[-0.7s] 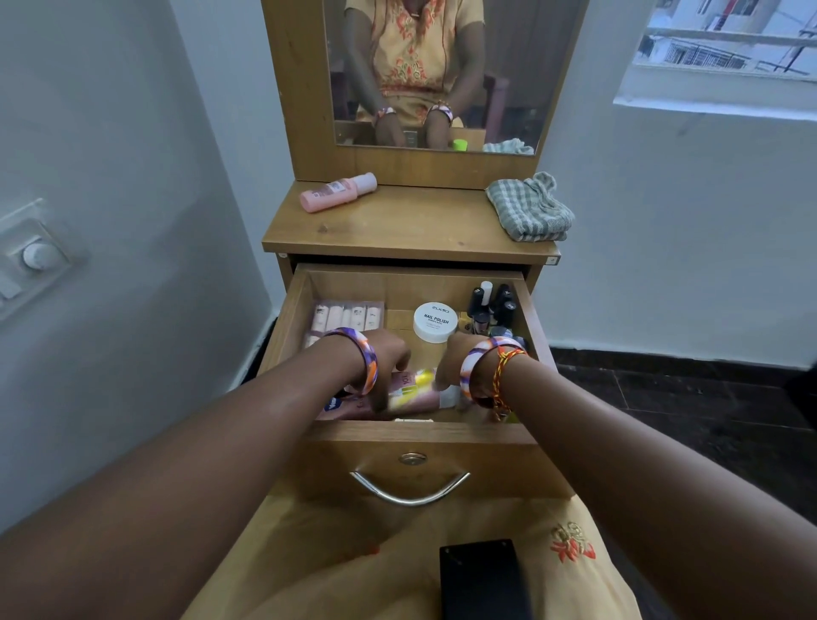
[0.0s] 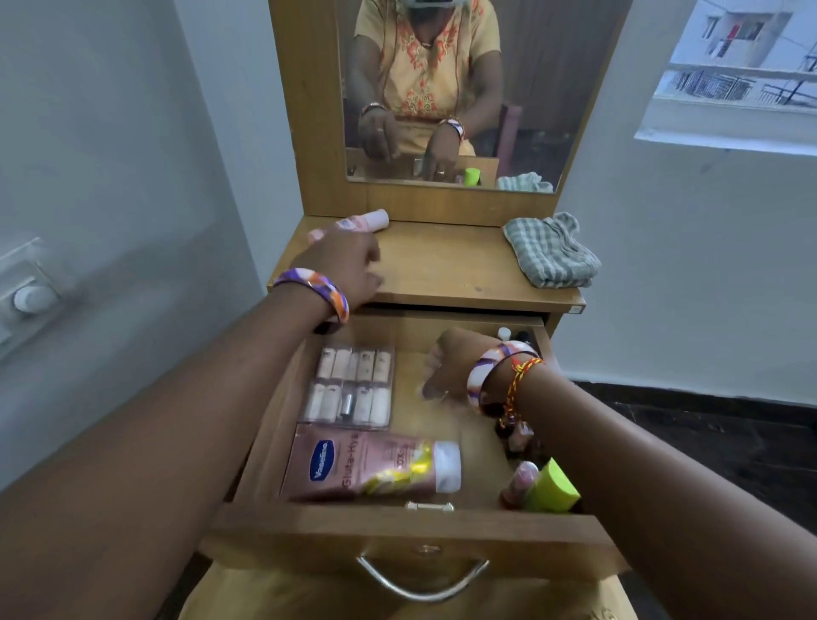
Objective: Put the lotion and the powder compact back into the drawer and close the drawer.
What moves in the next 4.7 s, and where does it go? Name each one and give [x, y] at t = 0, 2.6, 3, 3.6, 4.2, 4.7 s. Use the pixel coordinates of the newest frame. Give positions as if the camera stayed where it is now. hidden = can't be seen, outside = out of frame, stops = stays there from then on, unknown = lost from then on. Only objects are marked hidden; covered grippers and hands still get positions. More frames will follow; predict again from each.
wooden drawer with metal handle: [415, 467] hidden [429, 415] [427, 352] [424, 333] [428, 332]

